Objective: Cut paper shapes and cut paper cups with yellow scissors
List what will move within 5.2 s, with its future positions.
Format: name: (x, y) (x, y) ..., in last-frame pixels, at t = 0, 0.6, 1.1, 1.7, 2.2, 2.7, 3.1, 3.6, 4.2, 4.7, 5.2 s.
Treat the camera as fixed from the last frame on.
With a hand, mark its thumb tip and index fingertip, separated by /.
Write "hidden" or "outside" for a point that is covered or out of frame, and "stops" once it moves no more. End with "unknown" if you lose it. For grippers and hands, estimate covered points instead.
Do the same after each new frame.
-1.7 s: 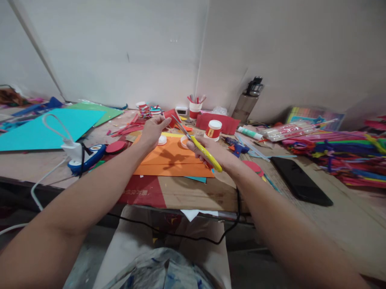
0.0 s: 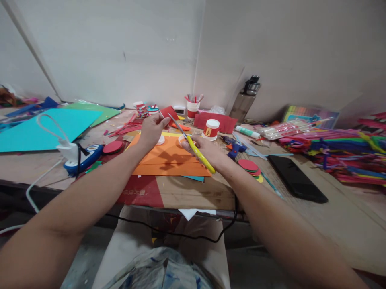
left hand: (172, 119)/(168, 123) (167, 112)/(164, 121) (167, 113)/(165, 121) (166, 113)/(164, 120) (167, 113)/(164, 121) (168, 115)/(167, 122) (168, 115)/(166, 123) (170, 115)/(167, 123) (165, 112)/(165, 117) (168, 113)/(164, 119) (171, 113)/(166, 120)

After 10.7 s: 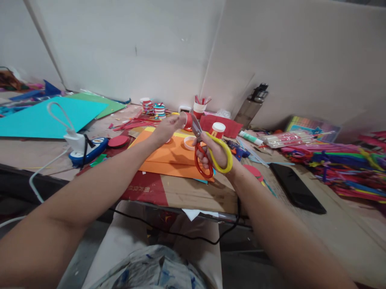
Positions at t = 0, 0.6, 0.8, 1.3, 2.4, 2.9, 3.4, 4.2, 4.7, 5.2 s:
yellow-handled scissors: (206, 143) (207, 143) (207, 145) (200, 147) (211, 133) (218, 133) (217, 134) (203, 142) stops
red paper cup: hidden (185, 116) (175, 115) (172, 122) (187, 139) (196, 133) (199, 132) (180, 118) (187, 122) (189, 122)
right hand: (201, 131)/(194, 145) (213, 122)/(192, 142) (211, 123)/(191, 145) (191, 151)/(190, 149) (197, 141)/(200, 126) (200, 136)/(208, 127) (202, 135)/(209, 127) (194, 141)/(193, 147) stops

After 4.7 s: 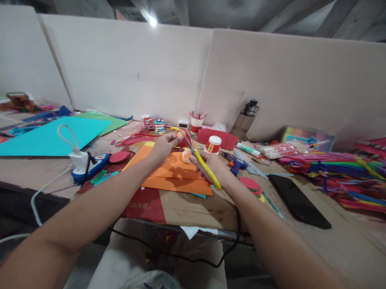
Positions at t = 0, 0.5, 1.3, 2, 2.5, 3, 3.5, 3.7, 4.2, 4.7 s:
red paper cup: (183, 138) (185, 138) (184, 139) (182, 135) (180, 134) (182, 130) (184, 128) (183, 130) stops
left hand: (185, 137)/(181, 142) (185, 137)/(180, 142) (181, 135)/(179, 137) (181, 132)/(177, 134) (180, 130)/(176, 132) (184, 125)/(178, 130) (186, 124)/(182, 127) (184, 128)/(180, 130) (180, 126)/(178, 129) (182, 127)/(177, 130)
right hand: (189, 159)/(190, 160) (189, 156)/(190, 161) (188, 159)/(190, 161) (188, 157)/(190, 162) (187, 157)/(190, 165) (189, 156)/(191, 162) (191, 154)/(193, 161) (188, 154)/(190, 159) (183, 154)/(185, 160) (185, 155)/(186, 161)

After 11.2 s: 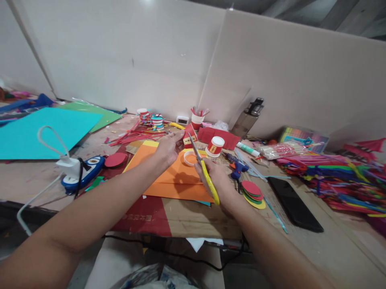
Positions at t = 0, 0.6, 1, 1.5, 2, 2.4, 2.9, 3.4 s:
yellow-handled scissors: (203, 165) (203, 165) (203, 165) (202, 166) (203, 167) (201, 168) (201, 156) (193, 158)
red paper cup: (190, 136) (189, 137) (189, 139) (186, 144) (166, 146) (164, 147) (152, 146) (150, 147)
left hand: (185, 130)/(184, 133) (187, 129)/(186, 133) (186, 132)/(185, 136) (183, 135)/(183, 137) (167, 127)/(166, 130) (167, 147)/(163, 147) (157, 146)/(150, 144) (161, 140)/(151, 141)
right hand: (194, 165)/(197, 169) (194, 164)/(197, 169) (194, 164)/(196, 169) (192, 164)/(194, 172) (194, 165)/(197, 170) (196, 167)/(199, 167) (205, 162)/(199, 150) (200, 164)/(192, 153)

